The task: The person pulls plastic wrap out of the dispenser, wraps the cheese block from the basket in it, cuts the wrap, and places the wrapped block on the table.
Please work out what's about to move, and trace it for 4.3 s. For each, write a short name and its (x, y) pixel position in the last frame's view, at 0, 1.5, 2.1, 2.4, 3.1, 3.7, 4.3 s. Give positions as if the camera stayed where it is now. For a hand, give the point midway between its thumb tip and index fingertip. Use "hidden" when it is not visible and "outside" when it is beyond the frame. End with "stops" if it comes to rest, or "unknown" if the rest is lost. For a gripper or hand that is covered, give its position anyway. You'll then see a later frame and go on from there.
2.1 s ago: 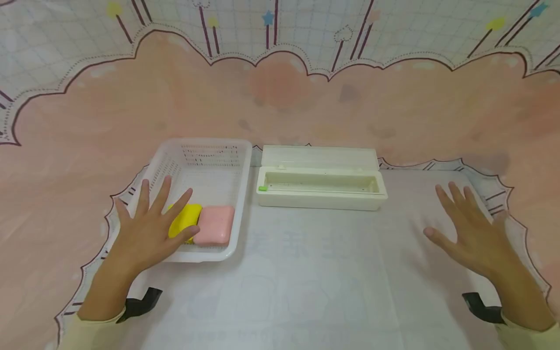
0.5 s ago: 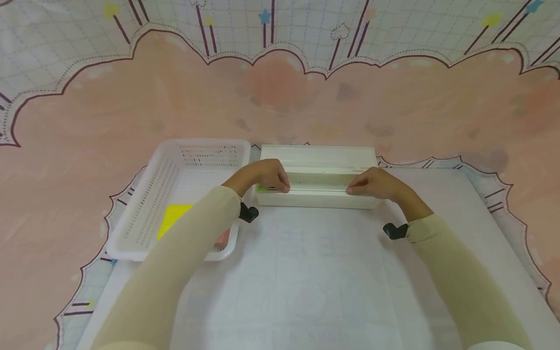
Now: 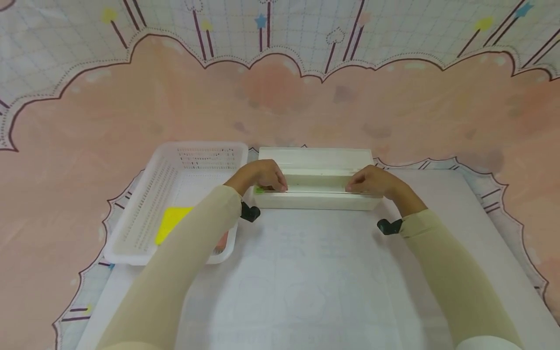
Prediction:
clear plastic wrap sheet: hidden (319, 181) (322, 178) (318, 181) (317, 179) (317, 174) (322, 166)
left hand: (279, 191) (282, 188) (288, 184) (286, 183) (271, 184) (265, 171) (267, 160)
right hand: (341, 190) (342, 172) (343, 162) (337, 169) (351, 176) (356, 170) (367, 160)

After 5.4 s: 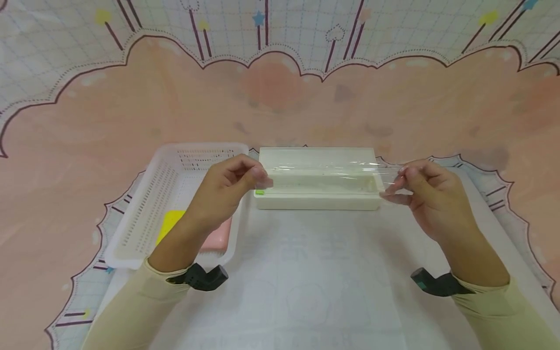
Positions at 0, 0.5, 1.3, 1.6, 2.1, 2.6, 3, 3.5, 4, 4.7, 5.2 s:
clear plastic wrap sheet: (331, 175) (337, 196) (323, 246) (319, 247) (320, 251) (321, 259) (322, 264) stops
left hand: (260, 176) (259, 201) (267, 295) (271, 298) (268, 304) (261, 292) (268, 278) (277, 277) (270, 286) (212, 208) (216, 214)
right hand: (395, 174) (406, 193) (365, 269) (361, 272) (360, 279) (368, 288) (363, 272) (354, 283) stops

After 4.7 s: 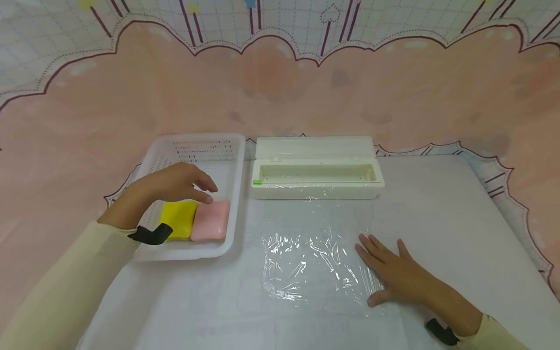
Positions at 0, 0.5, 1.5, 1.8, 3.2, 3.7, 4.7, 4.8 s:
pink cheese block: (211, 221) (211, 221) (200, 213) (196, 201) (323, 255) stops
left hand: (209, 199) (214, 206) (191, 199) (178, 191) (299, 250) (299, 252) (299, 258) (297, 260)

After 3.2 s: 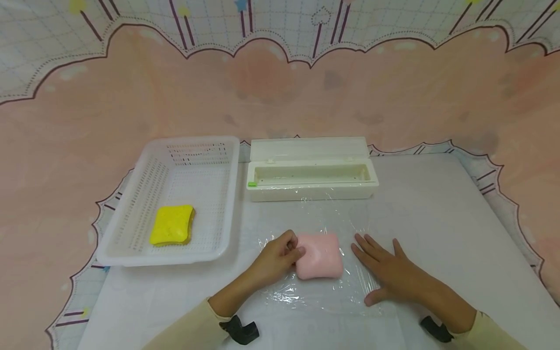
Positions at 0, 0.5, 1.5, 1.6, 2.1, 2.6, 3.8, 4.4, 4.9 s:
clear plastic wrap sheet: (317, 255) (317, 255) (317, 255) (317, 255) (317, 255) (317, 253) (316, 241) (316, 238) (316, 234)
left hand: (295, 251) (295, 253) (295, 259) (293, 261) (269, 301) (265, 300) (274, 260) (301, 271) (301, 258)

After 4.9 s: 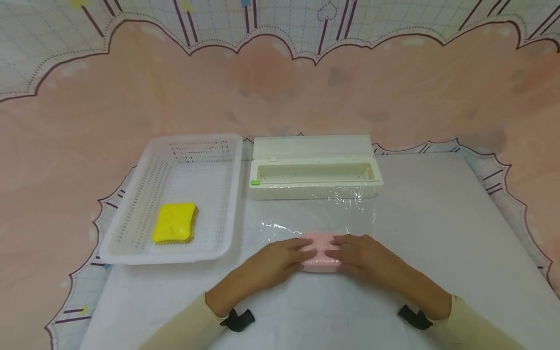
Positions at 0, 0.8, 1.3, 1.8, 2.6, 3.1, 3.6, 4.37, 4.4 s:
pink cheese block: (320, 252) (317, 218) (316, 212) stops
clear plastic wrap sheet: (319, 233) (318, 214) stops
green slide cutter: (255, 182) (255, 182) (255, 182) (255, 182) (254, 182) (260, 182) (288, 182) (325, 181) (328, 181)
left hand: (304, 258) (300, 211) (295, 205) (252, 194) (253, 184) stops
right hand: (327, 261) (322, 211) (322, 202) (290, 185) (253, 184) (260, 179) (288, 180) (327, 176) (330, 176)

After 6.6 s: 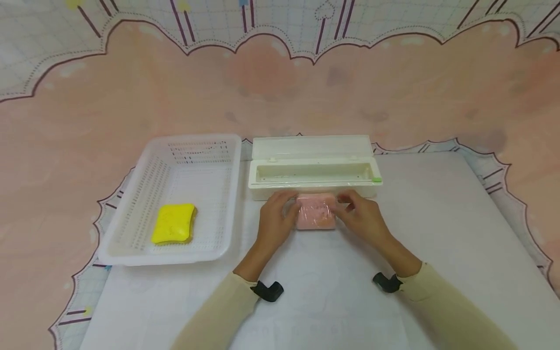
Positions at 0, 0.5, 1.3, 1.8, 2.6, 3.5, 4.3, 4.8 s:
pink cheese block: (315, 211) (315, 226) (317, 232) stops
clear plastic wrap sheet: (315, 211) (315, 222) (316, 229) (316, 230) (316, 232) (312, 247) (315, 247) (315, 243)
left hand: (293, 198) (294, 209) (288, 209) (290, 212) (296, 220) (293, 233) (296, 251) (312, 279)
right hand: (328, 203) (324, 215) (324, 203) (320, 212) (321, 212) (329, 223) (323, 242) (317, 276)

